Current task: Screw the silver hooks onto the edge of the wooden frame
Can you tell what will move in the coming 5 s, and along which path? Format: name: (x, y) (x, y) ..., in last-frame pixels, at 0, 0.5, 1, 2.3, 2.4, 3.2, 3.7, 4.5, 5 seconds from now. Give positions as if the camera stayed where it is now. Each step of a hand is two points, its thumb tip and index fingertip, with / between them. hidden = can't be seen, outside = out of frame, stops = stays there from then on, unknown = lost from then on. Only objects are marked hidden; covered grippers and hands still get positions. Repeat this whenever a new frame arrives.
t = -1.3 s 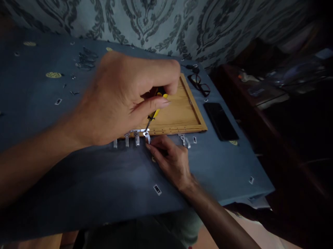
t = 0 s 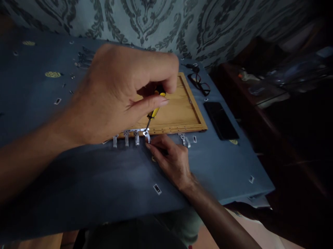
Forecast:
left hand: (169, 94)/(164, 94) (169, 93)/(164, 94) (170, 95)/(164, 94) (173, 92)/(163, 99) (170, 92)/(164, 100) (168, 89)/(172, 91) (167, 91)/(174, 91) (167, 89)/(170, 94) (167, 88)/(173, 94)

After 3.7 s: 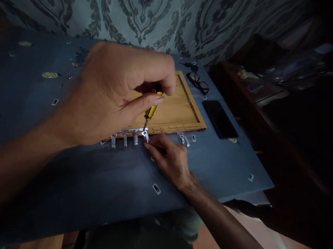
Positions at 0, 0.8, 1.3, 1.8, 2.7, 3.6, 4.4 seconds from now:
left hand: (163, 91)/(170, 91) (164, 89)/(167, 94) (164, 88)/(170, 94) (166, 89)/(170, 93) (173, 95)/(171, 90) (172, 99)/(170, 95) (171, 100)/(171, 99)

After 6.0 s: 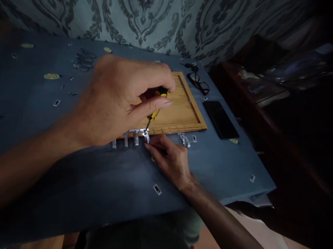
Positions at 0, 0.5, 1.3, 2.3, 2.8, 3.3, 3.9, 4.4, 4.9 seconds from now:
yellow and black screwdriver: (155, 113) (155, 113) (154, 111) (154, 111) (162, 90) (164, 98) (161, 96) (165, 101) (160, 112)
left hand: (172, 96)/(170, 94) (170, 101)/(169, 96) (174, 92)/(167, 88) (169, 93)/(163, 98) (147, 62)/(186, 13) (178, 96)/(169, 97) (170, 96)/(163, 93) (170, 98)/(163, 104) (168, 95)/(166, 106)

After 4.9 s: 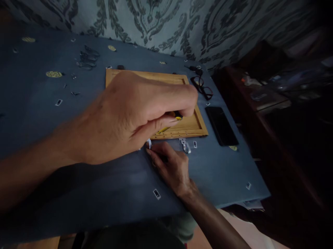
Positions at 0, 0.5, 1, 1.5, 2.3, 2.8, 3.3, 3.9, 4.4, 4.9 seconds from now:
left hand: (177, 111)/(175, 121) (170, 110)/(182, 117) (181, 120)/(183, 126) (181, 109)/(174, 126) (177, 107)/(182, 110) (171, 113)/(177, 116) unknown

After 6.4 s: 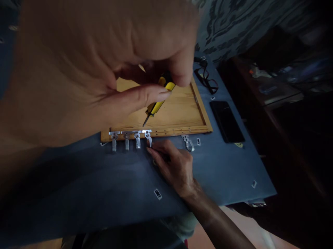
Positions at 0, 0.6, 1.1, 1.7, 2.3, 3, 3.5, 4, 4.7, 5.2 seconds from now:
yellow and black screwdriver: (158, 105) (157, 111) (158, 112) (167, 97) (169, 101) (167, 102) (159, 105) stops
left hand: (158, 82)/(182, 81) (172, 79)/(181, 97) (170, 91)/(181, 97) unknown
right hand: (149, 148)/(149, 151) (146, 147)/(146, 148) (146, 145)/(146, 148) (145, 143)/(145, 146) (144, 143)/(145, 146) (145, 144)/(146, 146) (148, 145)/(148, 148) (147, 145)/(148, 146) (146, 145)/(146, 146) (145, 144)/(145, 145)

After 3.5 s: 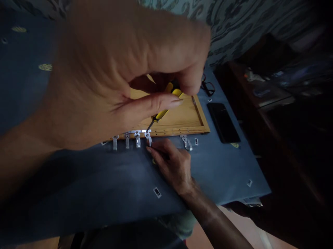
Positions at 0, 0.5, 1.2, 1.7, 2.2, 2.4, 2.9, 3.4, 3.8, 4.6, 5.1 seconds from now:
yellow and black screwdriver: (163, 111) (161, 111) (159, 112) (161, 112) (172, 104) (176, 110) (168, 105) (169, 102) (161, 104) stops
left hand: (179, 87)/(187, 99) (173, 87)/(184, 101) (185, 89)/(182, 97) (172, 92)/(182, 99) (187, 104)/(180, 109) (190, 107)/(180, 115) (176, 96)/(177, 102) (143, 86)/(183, 54) (176, 84)/(183, 85) (175, 90)/(174, 94) (190, 78)/(178, 74)

